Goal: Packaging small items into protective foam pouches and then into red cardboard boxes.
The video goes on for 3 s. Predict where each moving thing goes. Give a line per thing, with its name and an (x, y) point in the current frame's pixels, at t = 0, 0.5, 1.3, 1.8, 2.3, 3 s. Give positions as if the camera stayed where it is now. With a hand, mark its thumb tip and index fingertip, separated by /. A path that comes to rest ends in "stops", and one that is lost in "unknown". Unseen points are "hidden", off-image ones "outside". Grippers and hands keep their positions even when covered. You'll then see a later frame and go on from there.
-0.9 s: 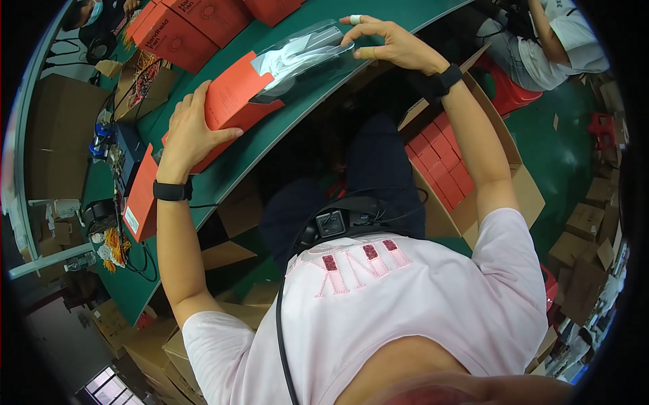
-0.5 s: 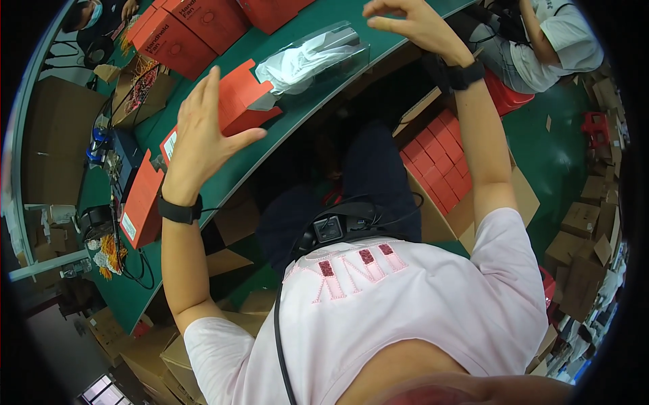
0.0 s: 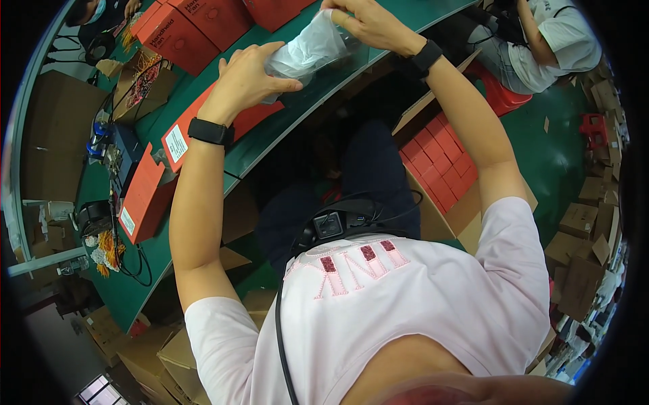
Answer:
handheld fan in white foam pouch: (308, 51) (308, 21) (276, 98) (275, 98) (319, 57) (292, 68)
left hand: (298, 87)/(280, 48) (303, 87)/(277, 52) (230, 37)/(279, 23) (175, 92)/(213, 57) (180, 24)/outside (186, 57)/(219, 24)
right hand: (325, 18)/(322, 17) outside unknown

